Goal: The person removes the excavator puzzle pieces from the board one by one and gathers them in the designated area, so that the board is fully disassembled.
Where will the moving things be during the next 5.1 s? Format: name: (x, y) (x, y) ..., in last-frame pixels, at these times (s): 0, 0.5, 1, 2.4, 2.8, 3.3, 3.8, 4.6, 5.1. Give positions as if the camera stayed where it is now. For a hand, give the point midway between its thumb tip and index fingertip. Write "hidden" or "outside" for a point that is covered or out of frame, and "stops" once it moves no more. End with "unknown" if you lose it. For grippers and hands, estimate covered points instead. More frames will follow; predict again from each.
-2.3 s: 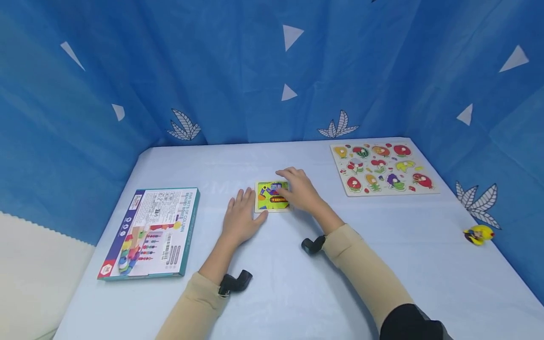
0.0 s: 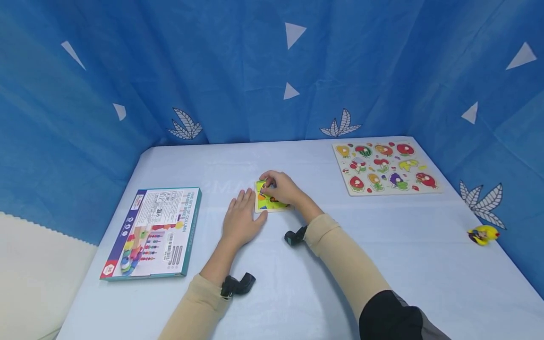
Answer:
green corner puzzle piece with excavator arm: (263, 185) (262, 185) (263, 183) (300, 164) stops
right hand: (259, 185) (259, 185) (260, 183) (301, 162) (300, 163) (300, 163) (300, 162) (268, 186) (263, 195)

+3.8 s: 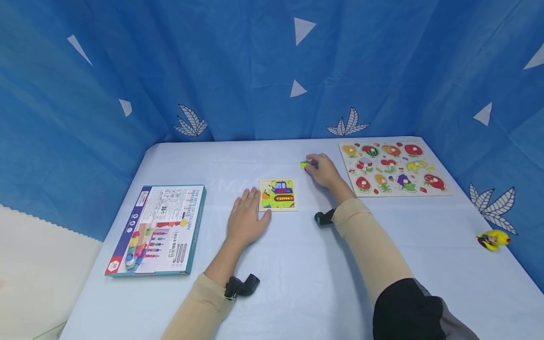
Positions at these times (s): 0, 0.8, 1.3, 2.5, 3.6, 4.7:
green edge puzzle piece with orange bucket: (267, 194) (267, 194) (267, 193) (268, 192) (288, 186) (307, 181)
right hand: (306, 161) (274, 185) (268, 194) (267, 193) (287, 187) (308, 182)

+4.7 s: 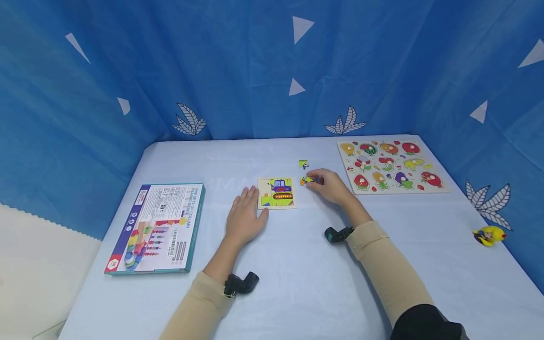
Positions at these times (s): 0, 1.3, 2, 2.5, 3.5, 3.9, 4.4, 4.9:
right hand: (307, 180) (306, 181) (281, 189) (267, 200) stops

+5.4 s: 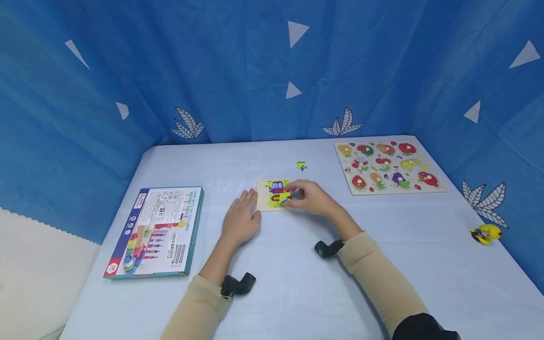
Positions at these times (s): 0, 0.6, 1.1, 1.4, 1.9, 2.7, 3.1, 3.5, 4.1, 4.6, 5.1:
green corner puzzle piece with blue patch: (285, 197) (306, 199) (307, 200) stops
right hand: (283, 198) (306, 202) (306, 204) (306, 204) (307, 205) (307, 202) (296, 189) (277, 183) (271, 184) stops

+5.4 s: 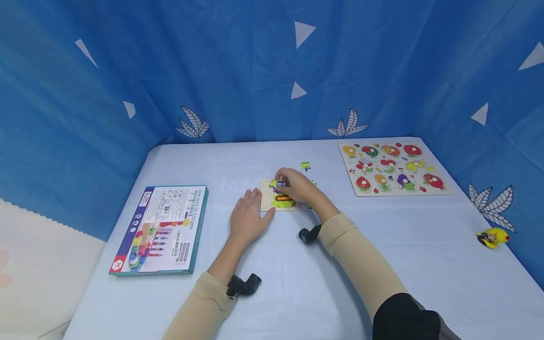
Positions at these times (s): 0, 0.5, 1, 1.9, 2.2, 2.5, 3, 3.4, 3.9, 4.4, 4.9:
puzzle piece with excavator cab windows: (278, 184) (278, 184) (278, 184) (282, 182) (288, 181) (297, 177) (317, 170) (324, 164) stops
right hand: (275, 185) (274, 185) (275, 184) (279, 183) (284, 181) (292, 178) (315, 171) (321, 165) (324, 167) (321, 166) (316, 165)

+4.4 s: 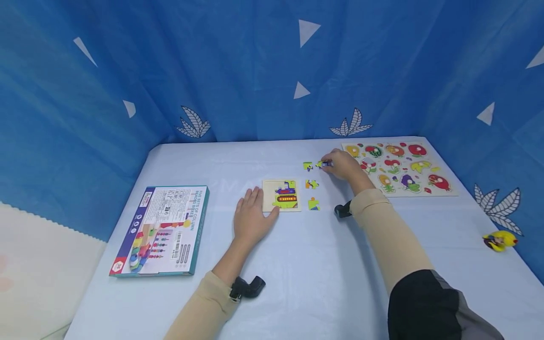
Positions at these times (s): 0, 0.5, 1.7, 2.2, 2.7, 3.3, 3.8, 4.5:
puzzle piece with purple excavator body: (280, 194) (280, 194) (282, 193) (282, 193) (281, 191) (280, 192) (281, 191) (289, 185)
right hand: (323, 166) (317, 165) (278, 194) (279, 194) (277, 194) (276, 194) (277, 194) (286, 187)

